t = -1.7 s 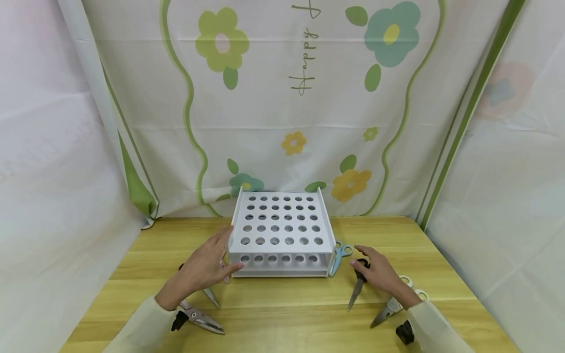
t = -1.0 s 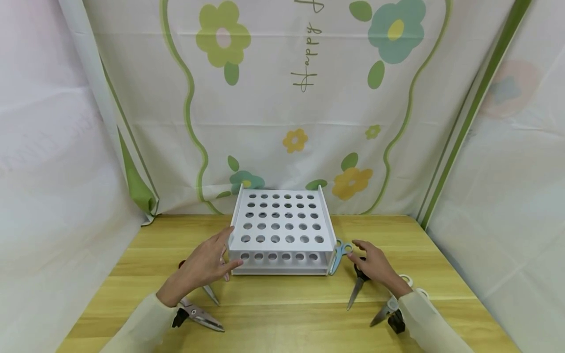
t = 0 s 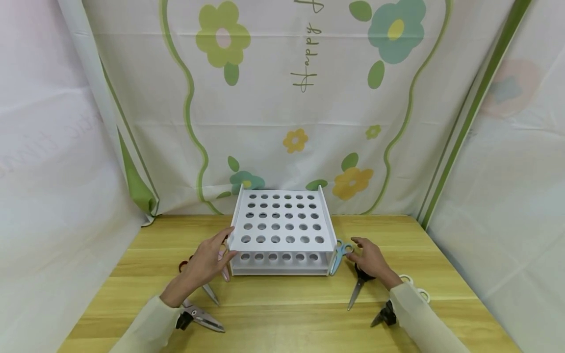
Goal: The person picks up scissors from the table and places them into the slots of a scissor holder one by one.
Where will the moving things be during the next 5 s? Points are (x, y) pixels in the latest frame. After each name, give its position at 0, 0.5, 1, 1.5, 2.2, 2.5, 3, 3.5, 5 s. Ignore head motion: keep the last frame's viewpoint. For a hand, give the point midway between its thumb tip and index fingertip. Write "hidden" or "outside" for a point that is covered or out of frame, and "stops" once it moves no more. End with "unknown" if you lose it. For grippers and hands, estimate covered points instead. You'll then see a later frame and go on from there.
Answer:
white kitchen scissors: (388, 309) (388, 309) (398, 308) (400, 306) stops
right hand: (351, 248) (350, 252) (350, 256) (350, 256) (351, 257) (351, 257) (351, 256) (353, 253) (364, 237)

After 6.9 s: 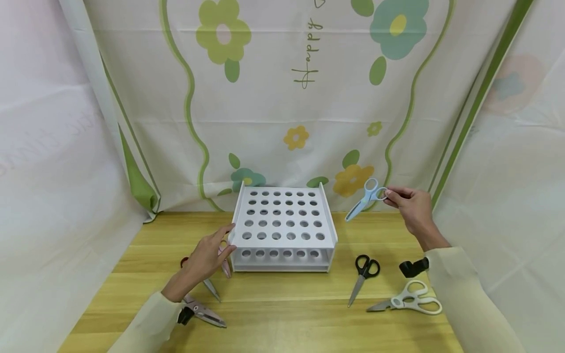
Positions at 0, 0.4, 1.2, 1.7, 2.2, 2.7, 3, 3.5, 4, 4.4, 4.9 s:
light blue scissors: (365, 200) (362, 195) (350, 195) (342, 198) (331, 202) (324, 206) (321, 208) (319, 210) (315, 215) (312, 218) (310, 220)
right hand: (387, 190) (385, 185) (371, 183) (363, 186) (351, 190) (344, 193) (340, 195) (335, 198) (329, 204) (325, 207) (323, 210)

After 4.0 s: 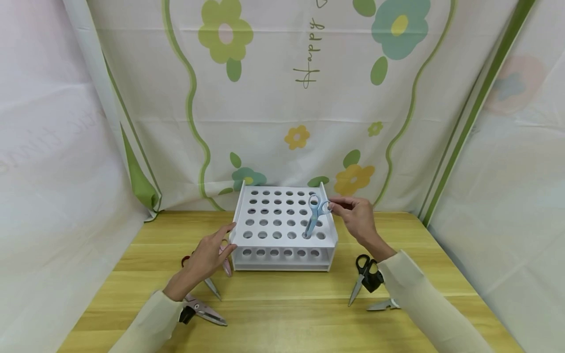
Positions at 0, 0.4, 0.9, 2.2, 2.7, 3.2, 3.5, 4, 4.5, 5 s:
light blue scissors: (315, 215) (312, 217) (310, 220) (308, 226) (307, 228) stops
right hand: (329, 203) (326, 207) (324, 210) (319, 218) (318, 220) (317, 223) stops

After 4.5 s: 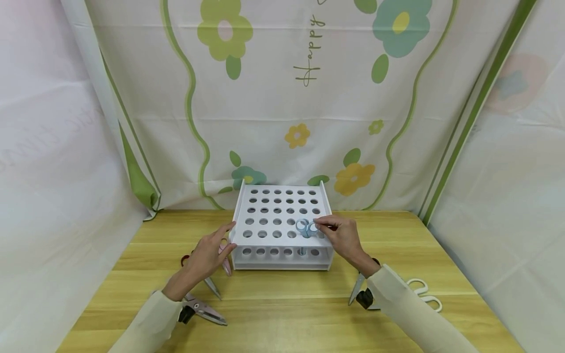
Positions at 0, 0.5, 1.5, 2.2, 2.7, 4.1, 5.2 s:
right hand: (316, 225) (315, 226) (316, 226) (316, 227) (322, 224) (343, 224) (354, 234)

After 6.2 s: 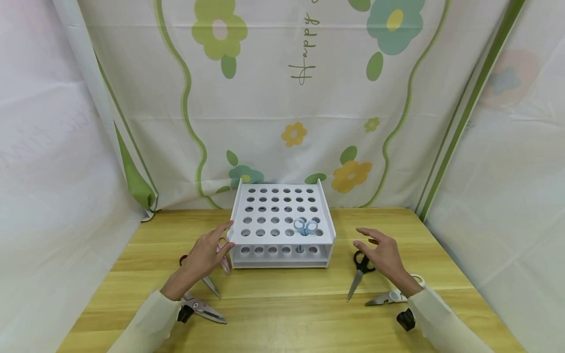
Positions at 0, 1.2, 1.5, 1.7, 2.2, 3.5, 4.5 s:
right hand: (358, 238) (360, 245) (360, 248) (362, 249) (364, 251) (368, 257) (372, 260)

